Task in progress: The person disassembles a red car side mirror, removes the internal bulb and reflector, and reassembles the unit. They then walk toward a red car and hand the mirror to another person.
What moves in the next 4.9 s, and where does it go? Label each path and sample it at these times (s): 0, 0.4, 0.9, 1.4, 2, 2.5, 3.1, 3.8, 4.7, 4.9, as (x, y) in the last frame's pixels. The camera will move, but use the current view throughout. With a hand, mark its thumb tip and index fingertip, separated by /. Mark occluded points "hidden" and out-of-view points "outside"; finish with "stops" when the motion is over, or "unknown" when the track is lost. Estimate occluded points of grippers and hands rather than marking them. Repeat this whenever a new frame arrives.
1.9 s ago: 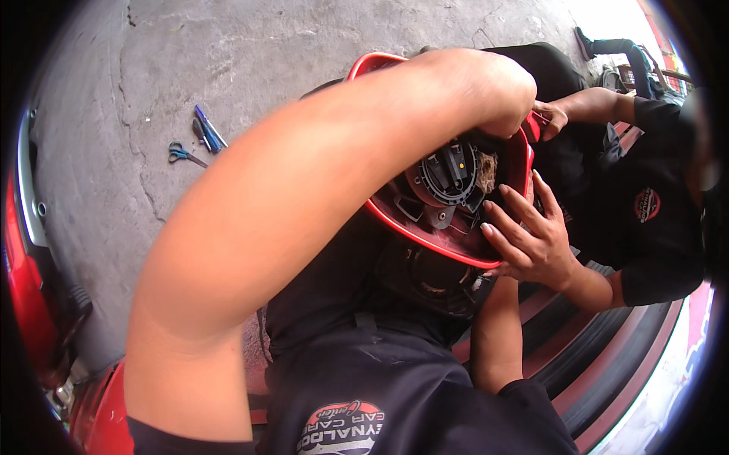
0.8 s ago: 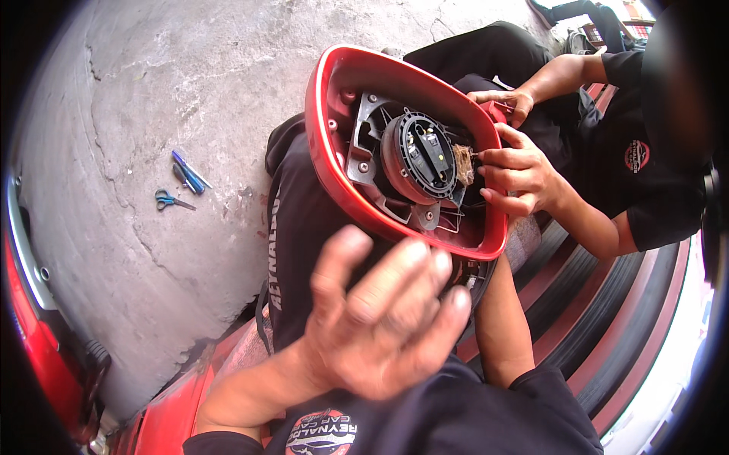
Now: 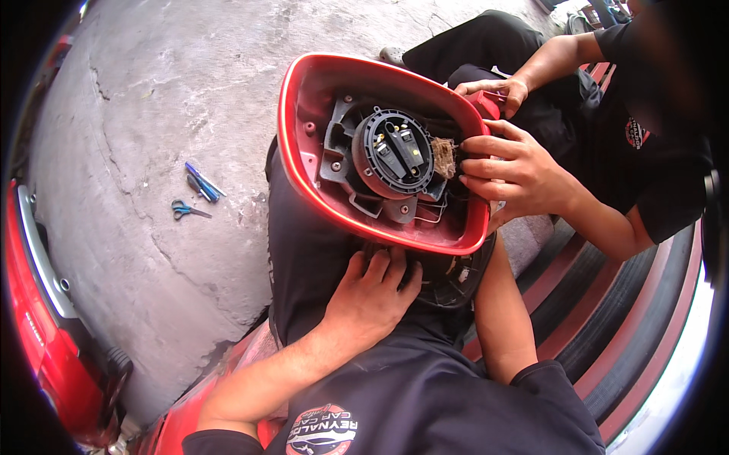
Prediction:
red side mirror housing: (385, 154) (383, 152) (382, 162) (375, 181) (393, 189) (430, 161) (458, 141) (469, 117) (423, 128) (419, 131)
red mirror mounting bracket: (485, 102) (484, 107) (494, 107) (488, 109) (474, 123) (495, 107) (490, 95) (469, 65) (488, 81) (493, 99)
left hand: (397, 296)/(415, 263) (410, 310)/(425, 278) (402, 274)/(440, 243) (355, 189)/(351, 133) (477, 95)/(446, 45) (501, 110)/(479, 80) (496, 110)/(484, 74) (488, 93)/(445, 31) (540, 157)/(452, 42) (523, 170)/(463, 36)
right hand: (479, 205)/(473, 181) (474, 206)/(457, 185) (469, 133)/(443, 149) (462, 145)/(435, 151) (471, 155)/(439, 151) (462, 193)/(442, 175) (496, 139)/(481, 139) (492, 135)/(485, 137) (498, 189)/(502, 169) (497, 191)/(502, 171)

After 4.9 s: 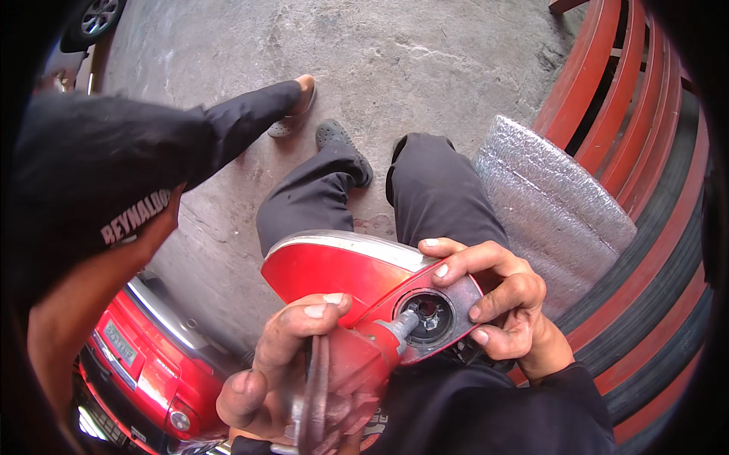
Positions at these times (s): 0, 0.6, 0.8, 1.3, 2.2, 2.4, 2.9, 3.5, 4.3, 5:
red side mirror housing: (367, 290) (376, 288) (380, 290) (386, 288) (445, 271) (451, 270) (451, 284) (440, 285) (387, 269) (440, 225)
red mirror mounting bracket: (347, 373) (344, 375) (374, 378) (391, 373) (446, 266) (445, 268) (442, 262) (435, 218) (459, 150) (439, 98)
left hand: (382, 428)/(275, 320) (387, 413)/(250, 358) (401, 386)/(312, 387) (393, 398)/(361, 328) (439, 323)/(451, 193) (441, 329)/(446, 203) (439, 317)/(454, 211) (425, 266)/(428, 180) (463, 182)/(440, 172) (454, 137)/(438, 127)
right hand: (477, 331)/(477, 321) (473, 331)/(475, 319) (475, 332)/(477, 321) (490, 335)/(493, 332) (475, 288)/(476, 274) (477, 291)/(479, 277) (474, 288)/(478, 273) (481, 258)/(485, 243) (473, 170)/(472, 181) (480, 128)/(446, 130)

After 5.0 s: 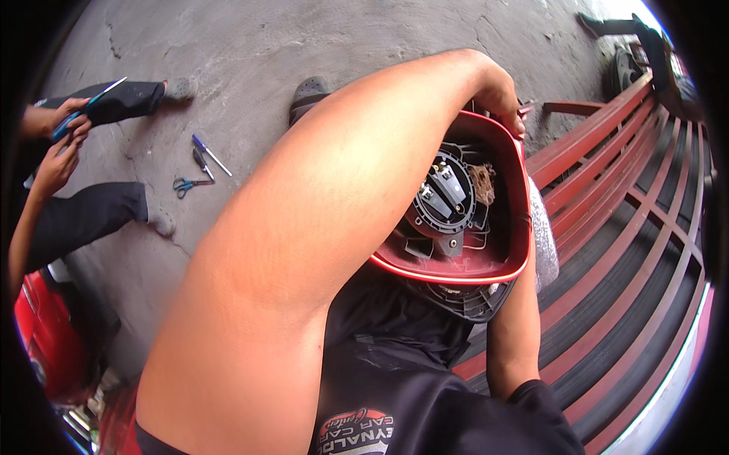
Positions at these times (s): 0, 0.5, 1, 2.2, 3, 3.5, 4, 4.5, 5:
red side mirror housing: (450, 202) (422, 204) (405, 203) (496, 262) (468, 268) (467, 265) (482, 250) (474, 255) (470, 254)
red mirror mounting bracket: (522, 114) (516, 118) (517, 126) (564, 272) (532, 266) (534, 264) (537, 254) stops
mirror glass with black backing: (467, 296) (467, 296) (467, 296) (477, 352) (455, 361) (454, 363) (471, 348) (472, 360) (479, 359)
left hand: (522, 140)/(497, 129) (524, 130)/(499, 120) (523, 156)/(498, 131) (557, 273)/(550, 265) (527, 265)/(523, 264) (525, 260)/(522, 259) (529, 248)/(524, 244) (545, 249)/(529, 246) (542, 249)/(529, 239)
right hand: (519, 147)/(488, 136) (511, 133)/(481, 126) (513, 154)/(475, 142) (510, 329)/(498, 338) (522, 327)/(492, 350) (520, 329)/(492, 349) (527, 315)/(506, 341) (528, 321)/(507, 351) (530, 318)/(514, 343)

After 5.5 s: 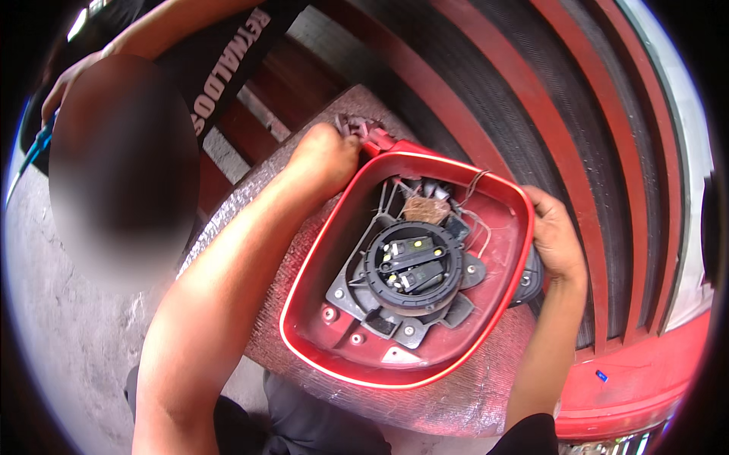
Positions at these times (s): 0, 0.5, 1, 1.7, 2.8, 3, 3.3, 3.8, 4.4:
red side mirror housing: (408, 267) (399, 268) (495, 322) (463, 390) (463, 382) (461, 382) (464, 387) (455, 393) (453, 394)
red mirror mounting bracket: (367, 134) (359, 137) (413, 185) (431, 265) (423, 258) (419, 258) (419, 266) stops
mirror glass with black backing: (527, 276) (529, 250) (548, 151) (475, 245) (469, 239) (473, 239) (474, 241) (469, 250) (473, 252)
brown clump of debris: (426, 210) (426, 210) (426, 210) (426, 210) (426, 210) (426, 210) (426, 210) (447, 270) (465, 337)
left hand: (356, 137)/(339, 151) (348, 141)/(330, 157) (418, 206)/(422, 221) (430, 273)/(438, 283) (434, 267)/(450, 290) (421, 282)/(411, 291) (421, 355)/(446, 301) (422, 356)/(457, 301) (443, 332)/(461, 310)
right hand: (519, 196)/(503, 192) (421, 363)/(514, 259) outside/(632, 282) outside/(575, 371) outside/(588, 352) outside/(576, 353) outside/(570, 354) outside/(568, 363) outside/(568, 363)

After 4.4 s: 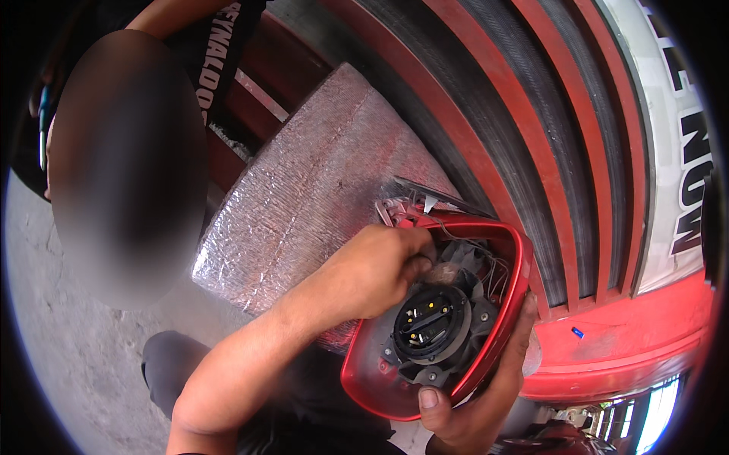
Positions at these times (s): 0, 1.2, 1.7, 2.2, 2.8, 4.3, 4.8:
red side mirror housing: (437, 316) (442, 330) (434, 331) (428, 332) (443, 338) (483, 290) (474, 287)
red mirror mounting bracket: (398, 213) (412, 226) (395, 241) (383, 253) (390, 239) (421, 219) (424, 201)
mirror glass with black backing: (442, 197) (445, 208) (420, 213) (402, 218) (430, 220) (449, 196) (457, 194)
brown clump of debris: (442, 273) (219, 288) (101, 404) (101, 404) hidden hidden hidden
left hand: (422, 271)/(436, 252) (214, 303)/(231, 297) (127, 429)/(124, 427) (149, 352)/(139, 335) (401, 290)/(419, 248) (422, 196)/(408, 200) (425, 203)/(402, 191)
right hand: (431, 390)/(534, 294) (448, 379)/(528, 286) unknown

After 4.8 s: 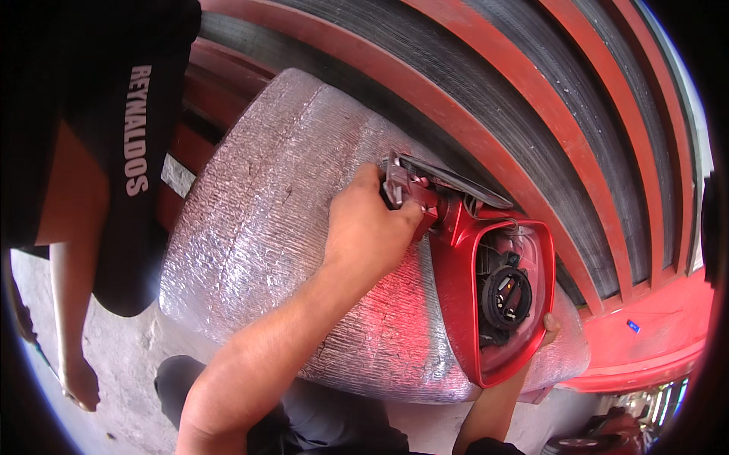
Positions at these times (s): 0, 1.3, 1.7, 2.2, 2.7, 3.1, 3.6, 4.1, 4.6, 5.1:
red side mirror housing: (496, 298) (478, 285) stops
red mirror mounting bracket: (412, 199) (329, 233) (336, 243) (337, 246) (324, 242) (322, 231) (333, 283) (353, 302) (355, 303) (364, 311)
mirror glass with black backing: (456, 182) (465, 205) stops
left hand: (412, 201)/(384, 190) (318, 247)/(304, 218) (331, 268)/(314, 240) (337, 278)/(319, 243) (320, 286)/(302, 233) (318, 279)/(312, 226) (301, 316)/(305, 311) (321, 341)/(342, 320) (328, 343)/(342, 326) (395, 276)/(414, 260)
right hand: (555, 319)/(524, 263) (534, 328)/(554, 306) (392, 297)/(418, 246) (392, 276)/(411, 247) (406, 256)/(389, 247) (387, 267)/(383, 246) (396, 273)/(376, 247) (411, 279)/(389, 245) stops

